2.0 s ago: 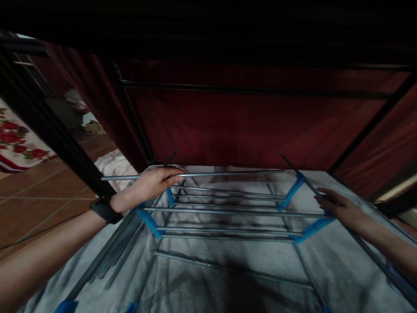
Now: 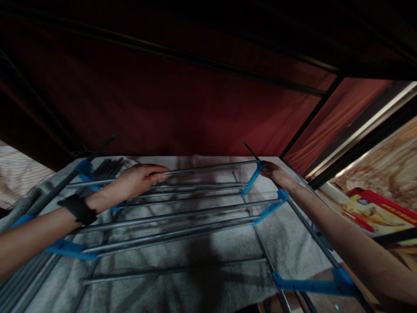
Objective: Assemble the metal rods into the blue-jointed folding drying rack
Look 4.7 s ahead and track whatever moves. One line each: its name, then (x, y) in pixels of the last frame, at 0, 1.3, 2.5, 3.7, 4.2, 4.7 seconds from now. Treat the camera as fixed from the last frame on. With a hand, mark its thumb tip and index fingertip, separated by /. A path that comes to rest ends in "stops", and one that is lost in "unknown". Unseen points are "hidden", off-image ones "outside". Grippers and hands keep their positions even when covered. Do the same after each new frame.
blue-jointed metal drying rack: (188, 223) (189, 223) (187, 225) (181, 229) stops
long grey metal rod: (169, 173) (171, 175) (172, 177) (195, 173) stops
left hand: (169, 174)/(168, 173) (169, 176)/(169, 176) (160, 180)/(164, 177) (86, 143)/(91, 149) (105, 163)/(107, 172) (113, 171)/(113, 167)
right hand: (259, 169)/(257, 165) (263, 159)/(259, 163) (249, 156)/(252, 166) (237, 176)/(233, 176) stops

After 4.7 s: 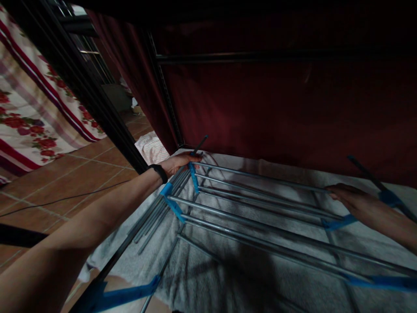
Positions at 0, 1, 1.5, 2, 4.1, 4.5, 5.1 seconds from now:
blue-jointed metal drying rack: (244, 230) (246, 231) (253, 228) (248, 226) hidden (259, 235) (250, 234)
left hand: (204, 161)/(203, 158) (207, 161)/(204, 159) (203, 154)/(204, 157) (214, 142)/(211, 140) unknown
right hand: (333, 199)/(324, 197) (330, 195)/(320, 192) (391, 182)/(375, 174) (394, 193)/(384, 191) unknown

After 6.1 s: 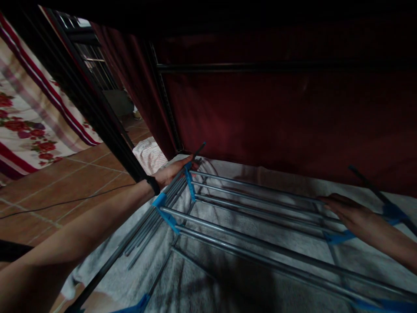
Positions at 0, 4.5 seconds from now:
blue-jointed metal drying rack: (244, 247) (260, 240)
long grey metal rod: (267, 187) (237, 179)
left hand: (194, 157)/(197, 166) (215, 171)/(214, 173)
right hand: (330, 209)/(315, 204) (374, 197)/(373, 203)

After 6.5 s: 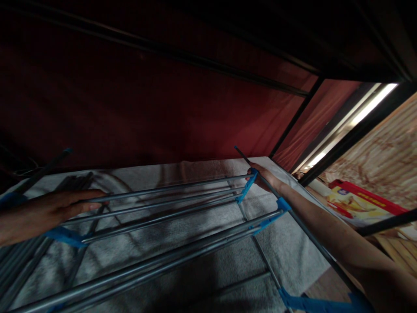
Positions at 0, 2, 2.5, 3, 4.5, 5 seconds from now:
blue-jointed metal drying rack: (186, 243) (173, 262) (182, 242) (174, 253) (177, 254) (177, 254)
long grey metal rod: (160, 188) (179, 191) (171, 193) (171, 193) (164, 188) (165, 189)
left hand: (96, 195)/(103, 196) (41, 183)/(53, 196) unknown
right hand: (249, 165)/(249, 168) (250, 172)/(249, 170) (253, 164)/(253, 170) (245, 160)/(248, 157) (250, 167)/(250, 170) (250, 166)/(250, 170)

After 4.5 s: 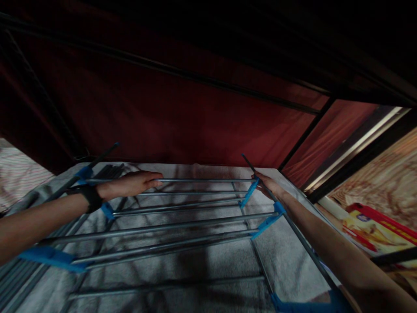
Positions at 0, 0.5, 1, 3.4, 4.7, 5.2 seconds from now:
long grey metal rod: (179, 180) (180, 180) (179, 179) (178, 180) (197, 182) (190, 182)
left hand: (163, 182)/(162, 184) (165, 183)/(162, 186) (164, 182)/(163, 181) (164, 182)/(163, 187) (119, 185)/(127, 188) (151, 155)/(156, 140)

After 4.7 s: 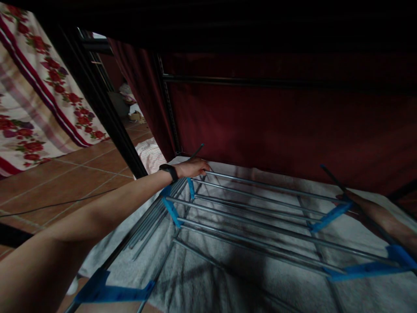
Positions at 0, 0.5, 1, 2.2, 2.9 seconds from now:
blue-jointed metal drying rack: (241, 233) (242, 230) (262, 255) (228, 232) (230, 232)
left hand: (204, 173)/(208, 177) (231, 154)/(234, 141) (207, 210)/(209, 201) (183, 186)/(182, 190) (194, 180)/(202, 190)
right hand: (346, 196)/(337, 194) (348, 189)/(344, 186) (321, 161)/(311, 158) (229, 207)/(225, 206) (229, 202)/(227, 205)

